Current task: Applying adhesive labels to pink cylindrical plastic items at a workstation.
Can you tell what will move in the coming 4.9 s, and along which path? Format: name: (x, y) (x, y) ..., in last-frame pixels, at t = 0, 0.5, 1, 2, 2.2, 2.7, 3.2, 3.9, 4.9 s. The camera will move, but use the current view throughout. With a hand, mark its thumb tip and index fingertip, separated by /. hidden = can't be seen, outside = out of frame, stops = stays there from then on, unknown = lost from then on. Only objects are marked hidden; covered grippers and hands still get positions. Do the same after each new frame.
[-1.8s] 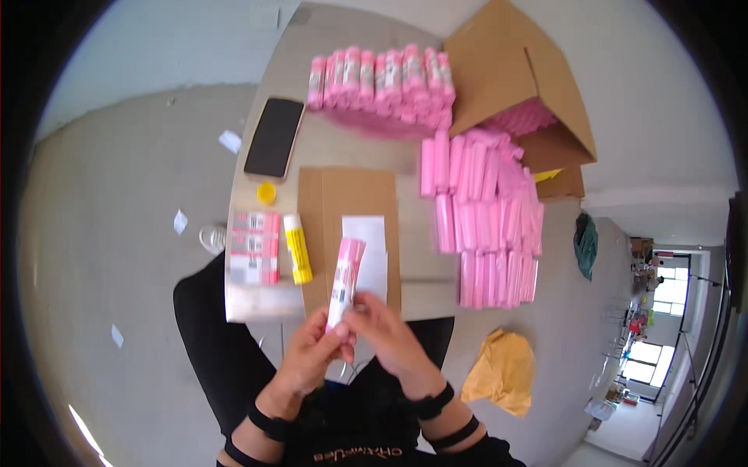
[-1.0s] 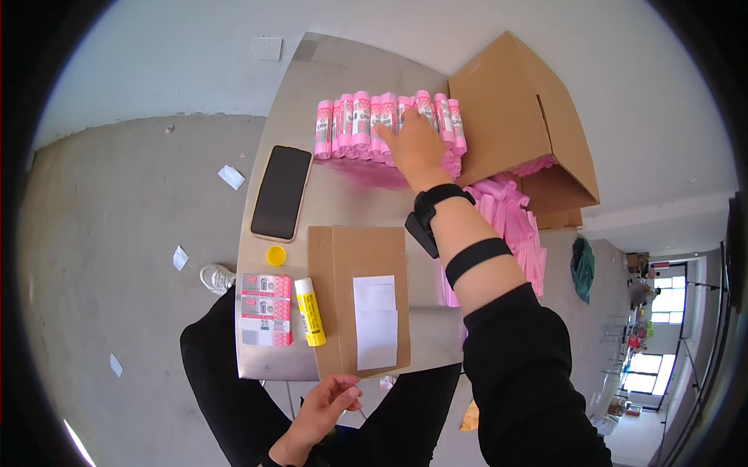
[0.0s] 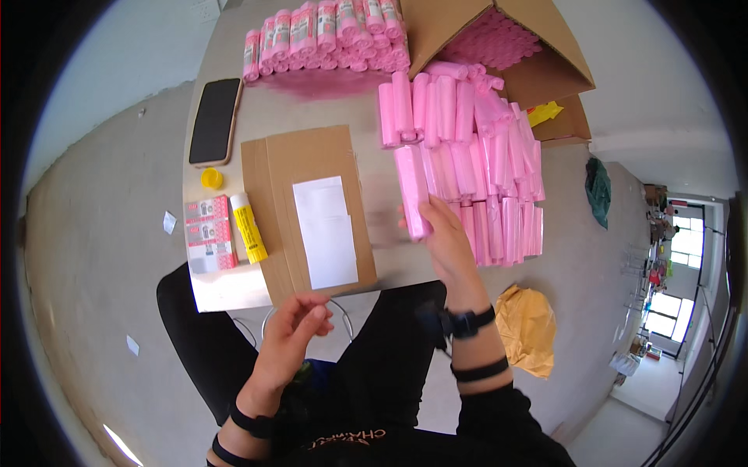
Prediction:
pink plastic bag roll: (411, 191) (358, 299) (352, 325) (350, 353) (351, 330) (354, 320) (344, 314) stops
left hand: (322, 309)/(328, 299) (358, 304)/(365, 281) (333, 309)/(362, 293) (353, 330)/(374, 337) (333, 320)/(342, 309) (335, 323)/(334, 318) (324, 309)/(328, 317) (321, 305)/(328, 314) (316, 303)/(326, 309)
right hand: (425, 207)/(414, 201) (369, 316)/(357, 297) (391, 312)/(381, 295) (371, 330)/(370, 324) (376, 312)/(374, 306) (383, 310)/(378, 299) (379, 305)/(382, 294) (389, 296)/(396, 288) (388, 292)/(390, 285)

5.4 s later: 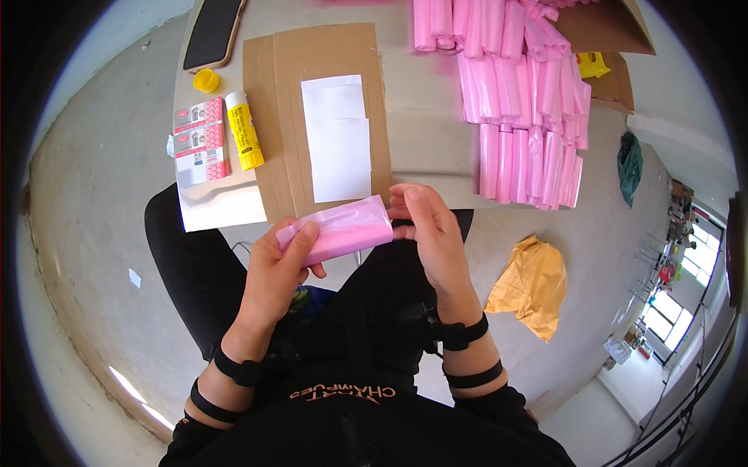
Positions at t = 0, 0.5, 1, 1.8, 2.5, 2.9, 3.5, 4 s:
pink plastic bag roll: (335, 231) (331, 235) (346, 239) (339, 162) stops
left hand: (313, 228)/(319, 241) (309, 231)/(309, 218) (320, 254)/(319, 233) (309, 177)/(313, 159) (326, 210)/(317, 201) (316, 205)/(328, 200) (329, 203)/(328, 194) (329, 191)/(332, 181)
right hand: (395, 203)/(390, 199) (373, 228)/(366, 219) (384, 239)/(373, 220) (381, 171)/(367, 159) stops

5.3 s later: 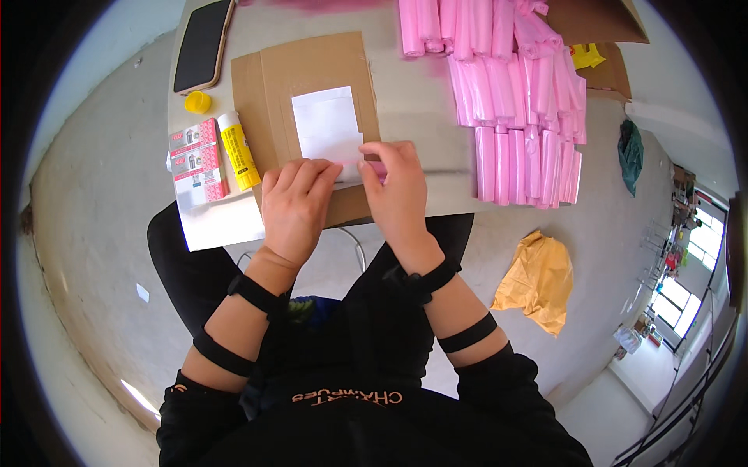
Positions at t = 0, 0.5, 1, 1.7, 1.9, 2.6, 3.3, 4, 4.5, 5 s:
pink plastic bag roll: (345, 173) (336, 173) (339, 174) (341, 172) (342, 167) (339, 169) (340, 165) (332, 157) (317, 157) (328, 133)
white-backed printed paper label: (346, 166) (334, 170) (338, 173) (337, 171) (337, 167) (335, 169) (337, 166) (333, 159) (314, 157) (329, 134)
left hand: (327, 187)/(336, 166) (319, 191)/(327, 162) (319, 191)/(321, 170) (318, 185)/(309, 169) (317, 183)/(309, 167) (315, 184)/(307, 167) (312, 179)/(300, 165) (303, 161)/(273, 129) (292, 153)/(264, 127) (323, 230)/(329, 192)
right hand: (362, 169)/(363, 157) (359, 179)/(352, 163) (359, 180)/(354, 161) (359, 173)/(364, 158) (359, 169)/(364, 156) (361, 170)/(365, 153) (356, 163)/(361, 148) (353, 145)/(378, 106) (340, 163)/(331, 149) (350, 147)/(337, 126)

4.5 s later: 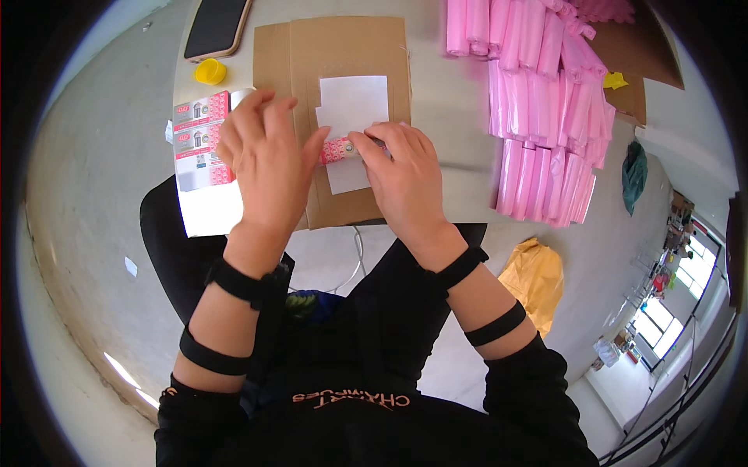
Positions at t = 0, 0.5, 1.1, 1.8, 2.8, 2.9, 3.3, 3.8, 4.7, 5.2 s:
pink plastic bag roll: (344, 148) (362, 125) (381, 232) (342, 240) (373, 372) (374, 387) (374, 462) outside (381, 452) (376, 441)
white-backed printed paper label: (341, 148) (363, 127) (381, 229) (341, 237) (372, 372) (374, 387) (373, 462) outside (373, 452) (369, 440)
left hand: (316, 141)/(290, 108) (339, 226)/(353, 188) (333, 217)/(357, 197) (311, 205)/(361, 194) (381, 404)/(391, 349) (374, 412)/(387, 364) outside/(399, 447) outside (363, 460)/outside (353, 448)/(346, 452)
right hand: (368, 159)/(361, 143) (383, 144)/(373, 120) (400, 245)/(373, 218) (356, 252)/(325, 248) (416, 375)/(406, 284) (418, 389)/(420, 305) outside/(404, 420) outside/(395, 425) (371, 444)/(388, 436) (367, 437)/(381, 422)

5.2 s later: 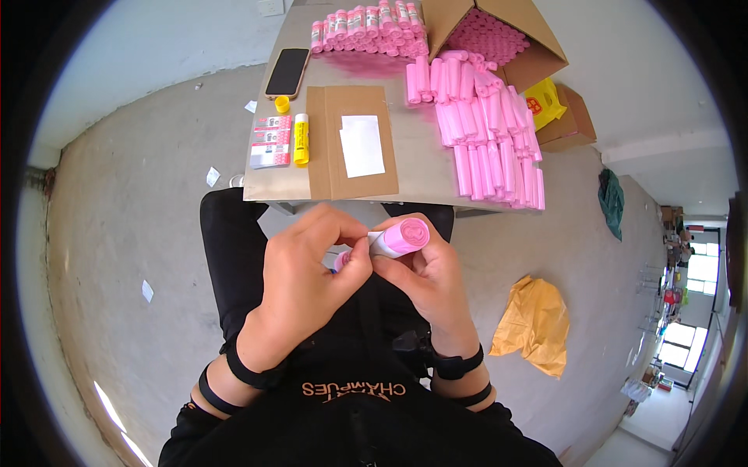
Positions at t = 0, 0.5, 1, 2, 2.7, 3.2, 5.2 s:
pink plastic bag roll: (380, 245) (384, 255) (392, 229) (368, 250) (370, 248) (369, 269) (360, 263)
white-backed printed paper label: (374, 245) (374, 253) (383, 221) (370, 251) (372, 250) (364, 271) (362, 260)
left hand: (361, 244)/(355, 234) (362, 224)/(360, 232) (377, 244)/(372, 222) (357, 253)/(363, 245) (350, 253)/(364, 232) (348, 287)/(373, 251) (329, 293)/(363, 257)
right hand: (373, 262)/(383, 233) (387, 249)/(386, 221) (404, 220)/(403, 194) (384, 243)/(383, 232) (395, 249)/(384, 227) (389, 254)/(384, 243) (391, 218)/(361, 216)

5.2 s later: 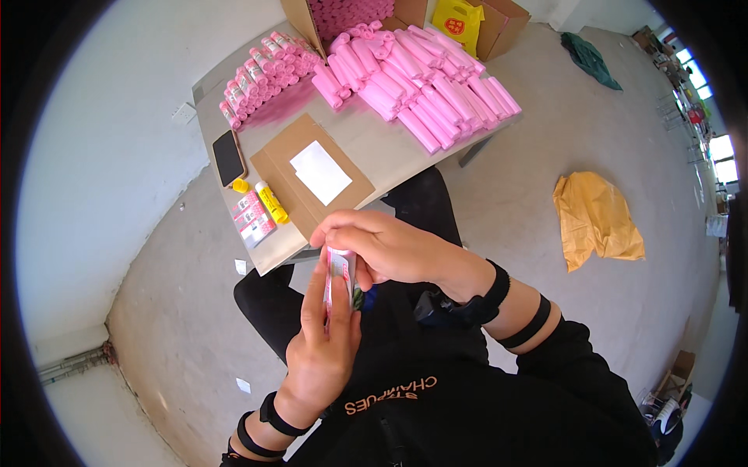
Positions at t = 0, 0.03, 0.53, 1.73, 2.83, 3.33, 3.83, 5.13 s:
pink plastic bag roll: (340, 284) (341, 284) (341, 263) (337, 268) (316, 267) (310, 278) (313, 287) (305, 266)
white-backed printed paper label: (340, 280) (341, 281) (340, 265) (337, 274) (317, 266) (314, 278) (315, 287) (304, 265)
left hand: (341, 317)/(338, 277) (341, 317)/(338, 277) (341, 305)/(334, 259) (359, 297)/(364, 297) (287, 256)/(302, 237) (272, 259)/(312, 247) (290, 260)/(317, 249) (287, 257)/(315, 245)
right hand: (332, 236)/(315, 248) (331, 236)/(315, 248) (343, 252)/(320, 223) (325, 262)/(325, 209) (325, 271)/(311, 277) (320, 299)/(309, 283) (316, 298)/(302, 289) (312, 251)/(299, 272)

